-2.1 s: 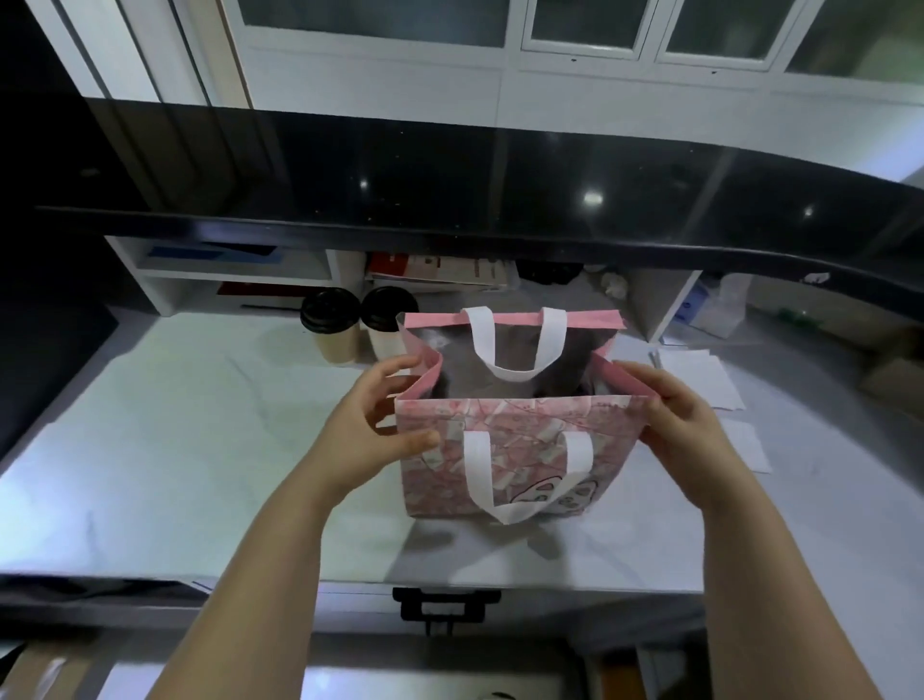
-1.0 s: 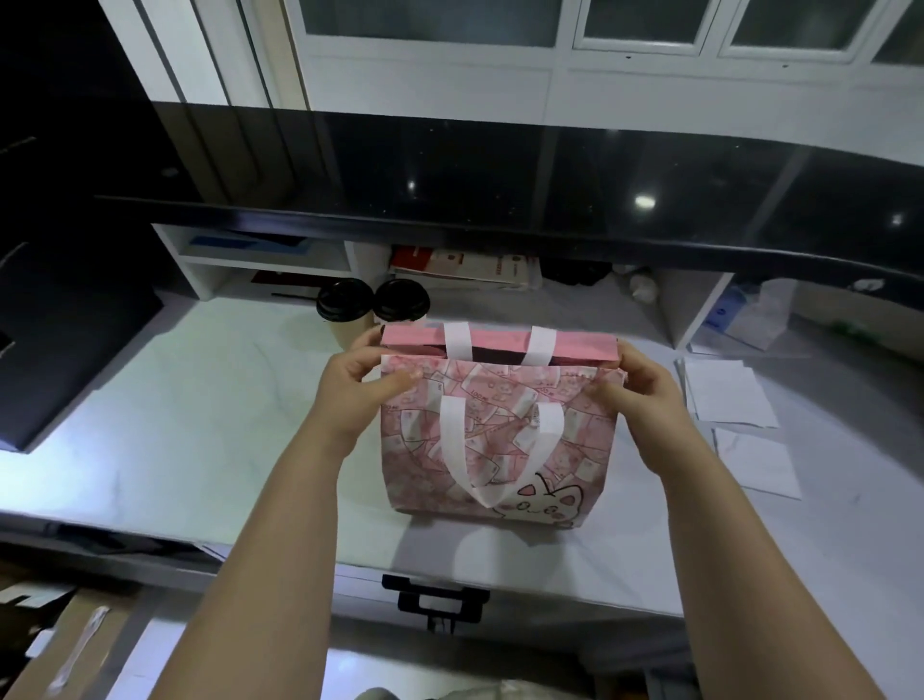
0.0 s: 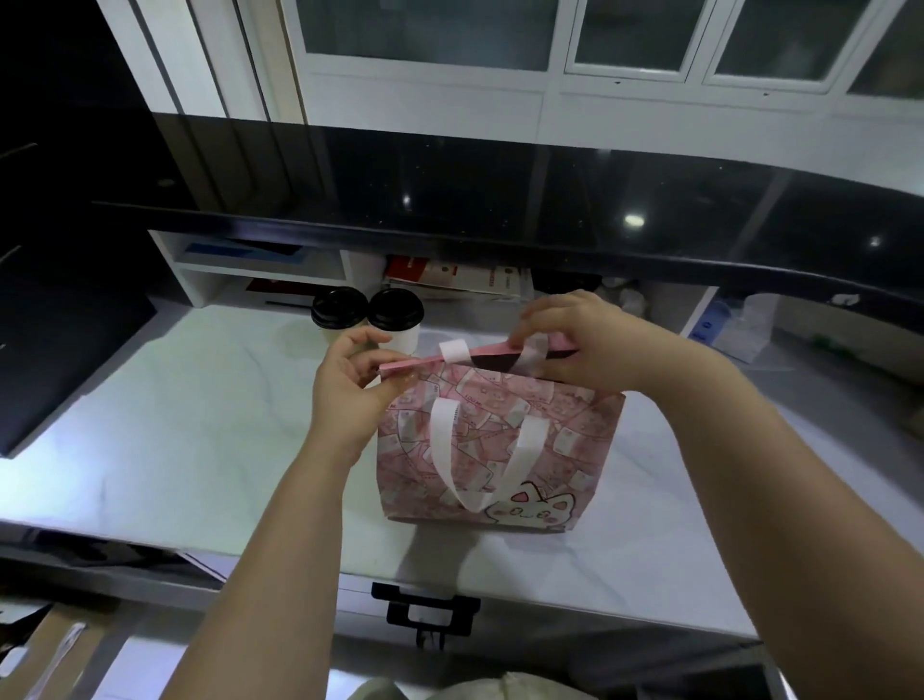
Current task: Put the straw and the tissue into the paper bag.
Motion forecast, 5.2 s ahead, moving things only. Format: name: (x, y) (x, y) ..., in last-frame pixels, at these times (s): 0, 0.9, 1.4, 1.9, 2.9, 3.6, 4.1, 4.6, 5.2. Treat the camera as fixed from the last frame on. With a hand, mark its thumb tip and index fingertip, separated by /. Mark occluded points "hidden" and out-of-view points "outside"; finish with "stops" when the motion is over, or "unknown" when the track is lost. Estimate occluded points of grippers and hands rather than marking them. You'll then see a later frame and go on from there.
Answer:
left hand: (416, 375)/(389, 340) (418, 376)/(408, 345) (416, 375)/(406, 348) (412, 382)/(413, 366) (411, 371)/(414, 366) (502, 366)/(500, 356) (469, 362)/(473, 355) (429, 371)/(435, 355) (403, 367)/(418, 356)
right hand: (529, 368)/(503, 340) (640, 392)/(625, 391) (583, 394)/(579, 384) (588, 389)/(620, 367) (596, 397)/(594, 392) (518, 369)/(516, 353) (542, 378)/(533, 371) (577, 377)/(567, 363) (601, 370)/(590, 369)

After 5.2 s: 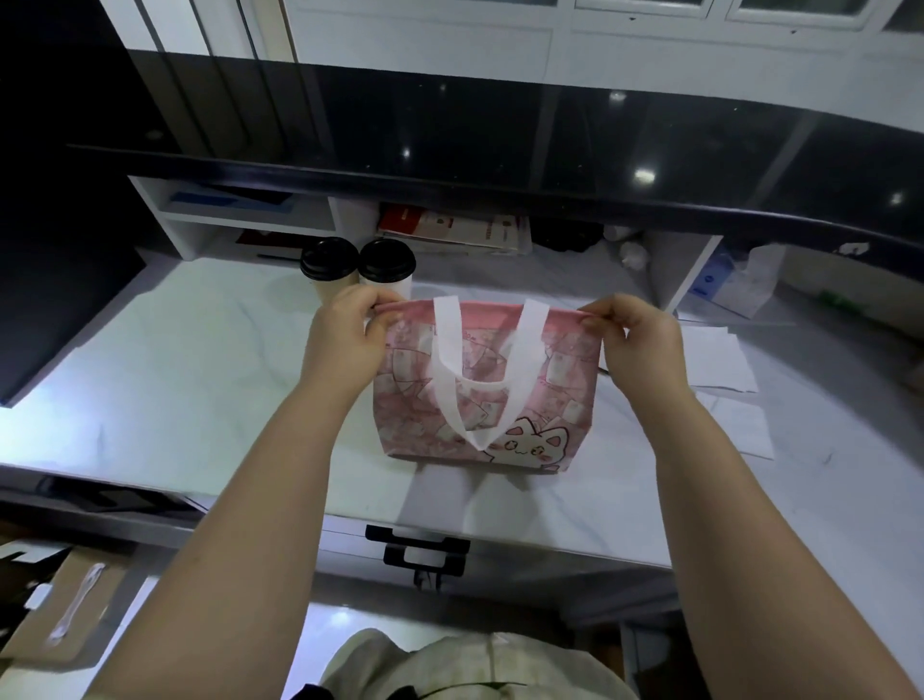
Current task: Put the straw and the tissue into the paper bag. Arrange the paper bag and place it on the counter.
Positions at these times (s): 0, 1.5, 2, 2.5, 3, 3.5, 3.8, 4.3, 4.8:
pink cat-print bag: (485, 384) (493, 377) (485, 366) (489, 370) (508, 334) (639, 209) outside hidden hidden
left hand: (389, 316)/(404, 304) (414, 411)/(407, 385) (423, 404)/(411, 380) (409, 413)/(401, 409) (409, 380)/(408, 373) (519, 229)/(515, 220) (852, 142)/(856, 132) unknown
right hand: (593, 320)/(581, 318) (565, 412)/(583, 375) (558, 401)/(559, 375) (558, 419)/(564, 411) (593, 381)/(587, 375) (791, 332)/(796, 319) unknown

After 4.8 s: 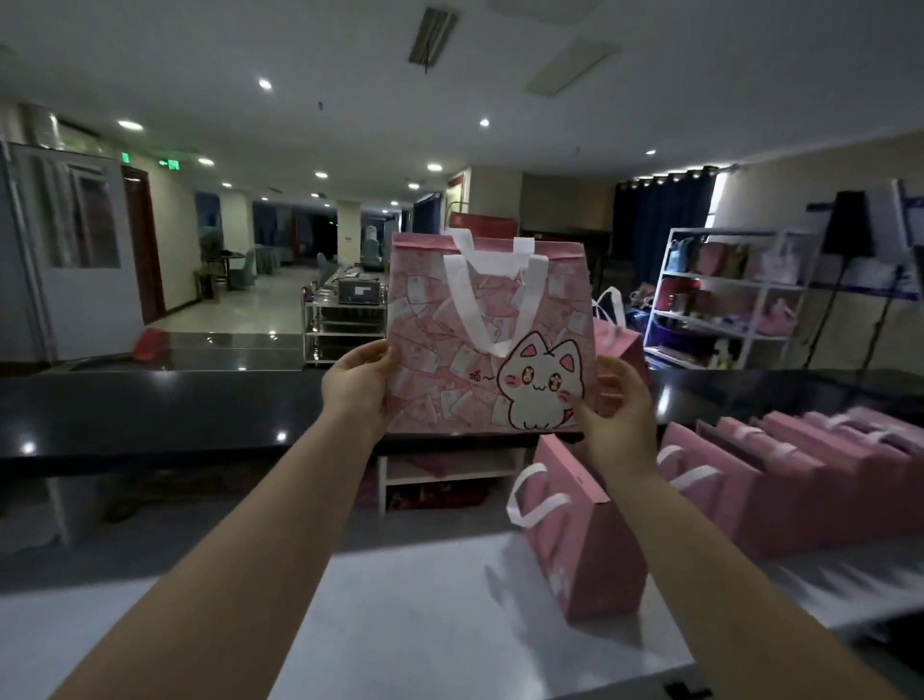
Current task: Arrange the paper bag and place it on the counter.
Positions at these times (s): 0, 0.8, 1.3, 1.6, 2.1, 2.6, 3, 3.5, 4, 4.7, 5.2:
pink cat-print bag: (491, 335) (685, 332) (701, 327) (704, 338) (699, 361) (687, 362) (677, 359) (700, 362) (700, 362) hidden hidden
pink cat-print bag: (583, 531) (583, 531) (583, 531) (583, 531) (583, 531) (583, 531) (583, 531) (583, 531) (587, 523) (511, 560) outside
left hand: (404, 350)/(396, 347) (658, 349)/(661, 346) (714, 348)/(720, 343) (726, 359)/(727, 355) (706, 384)/(705, 378) (654, 394)/(655, 388) (645, 393)/(638, 387) (630, 396)/(621, 386) (656, 461)/(640, 469) (569, 541)/(580, 534) outside
right hand: (565, 392)/(589, 360) (672, 403)/(688, 365) (700, 371)/(721, 352) (707, 379)/(719, 362) (699, 400)/(692, 380) (687, 392)/(683, 379) (680, 394)/(677, 380) (652, 392)/(646, 379) (602, 448)/(587, 448) (547, 473)/(549, 475) outside

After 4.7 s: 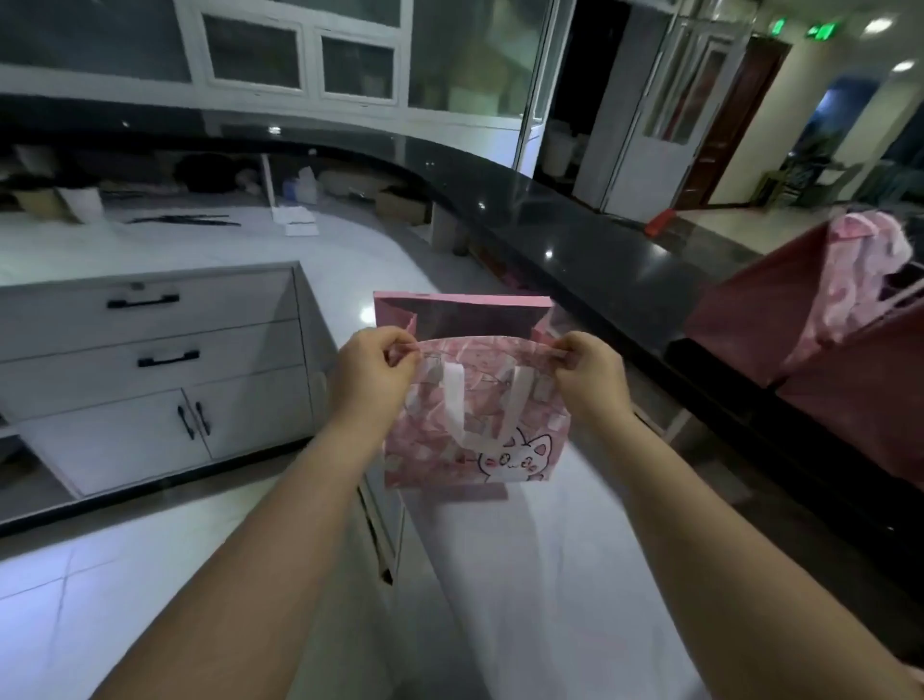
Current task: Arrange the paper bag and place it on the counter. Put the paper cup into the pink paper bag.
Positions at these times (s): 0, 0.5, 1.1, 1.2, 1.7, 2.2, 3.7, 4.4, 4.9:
pink cat-print bag: (471, 397) (201, 322) (126, 268) (134, 263) (137, 196) (118, 196) (118, 192) (118, 192) (118, 206)
white paper cup with black lid: (81, 199) (81, 199) (81, 199) (81, 199) (81, 199) (81, 199) (83, 204) (61, 91) (80, 142)
left hand: (419, 354)/(423, 352) (86, 273)/(84, 263) (33, 240)/(33, 223) (53, 235)/(53, 217) (65, 168)/(67, 152) (50, 172)/(49, 155) (43, 185)/(33, 168) (34, 119)/(39, 106) (64, 166)/(68, 139)
right hand: (558, 363)/(545, 357) (234, 264)/(222, 260) (164, 222)/(158, 214) (173, 219)/(168, 211) (180, 173)/(168, 156) (136, 158)/(134, 152) (66, 185)/(56, 176) (49, 83)/(30, 50) (71, 142)/(65, 123)

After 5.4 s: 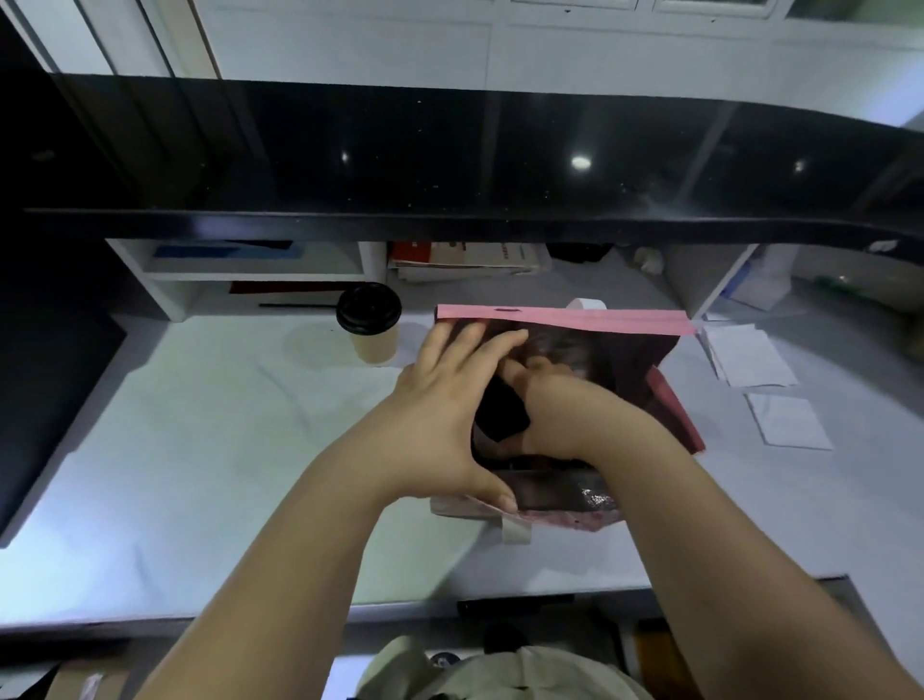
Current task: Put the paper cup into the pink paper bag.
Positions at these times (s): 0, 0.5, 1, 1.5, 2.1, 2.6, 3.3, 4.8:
pink cat-print bag: (563, 426) (569, 425) (571, 414) (555, 404) (555, 404) (555, 404) (555, 404) (555, 423)
white paper cup with black lid: (500, 413) (501, 439) (508, 423) stops
brown paper cup with black lid: (371, 322) (371, 322) (371, 322) (371, 322) (371, 322) (371, 322) (333, 282) (634, 384)
left hand: (515, 511)/(527, 332) (525, 494)/(521, 324) (541, 491)/(540, 330) (520, 359)/(485, 308) (302, 299)/(299, 271) (274, 316)/(280, 285) (259, 275)/(265, 243) (569, 486)/(558, 315)
right hand: (495, 444)/(488, 355) (499, 475)/(482, 389) (481, 457)/(462, 387) (503, 420)/(471, 371) (399, 283)/(381, 246) (282, 326)/(303, 297) (309, 297)/(327, 231) (637, 424)/(630, 328)

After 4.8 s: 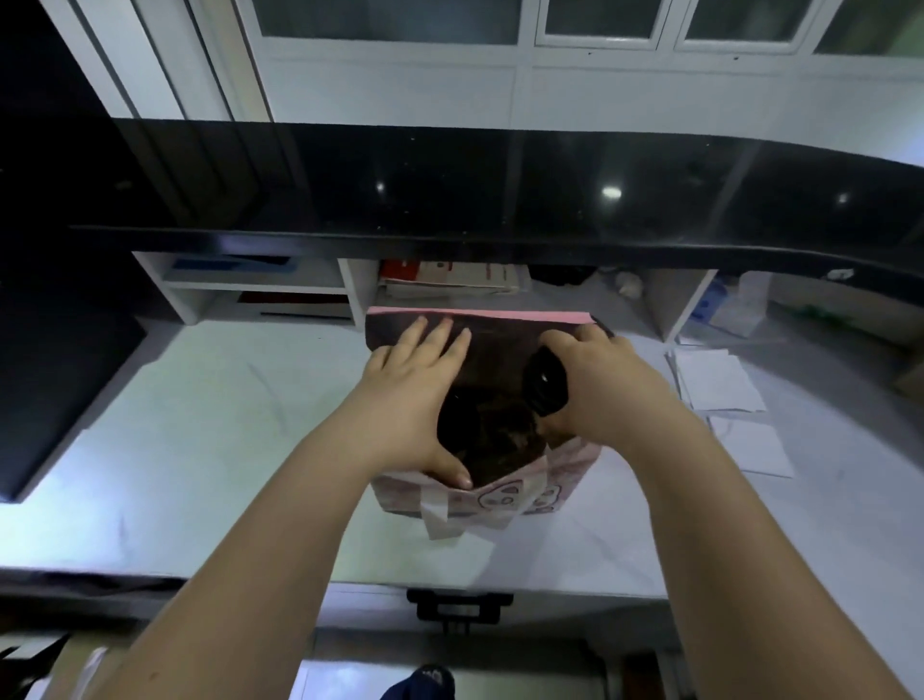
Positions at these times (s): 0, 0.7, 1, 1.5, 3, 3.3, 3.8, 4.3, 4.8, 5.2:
brown paper cup with black lid: (549, 390) (501, 418) hidden hidden (516, 417) stops
black wrapped straws: hidden hidden hidden hidden (534, 359) (521, 362) (552, 333) (551, 216) (450, 215) (473, 338)
left hand: (468, 475)/(468, 322) (475, 484)/(470, 325) (475, 485)/(466, 326) (462, 379)/(463, 313) (492, 337)/(504, 328) (493, 351)/(504, 338) (485, 326)/(496, 311) (427, 250)/(441, 225) (417, 351)/(428, 333) (422, 355)/(434, 274)
right hand: (537, 424)/(541, 338) (499, 454)/(499, 371) (484, 445)/(490, 378) (476, 426)/(477, 365) (547, 363)/(542, 349) (525, 361)/(524, 357) (555, 332)/(551, 331) (567, 241)/(567, 253) (439, 254)/(430, 264) (486, 352)/(479, 342)

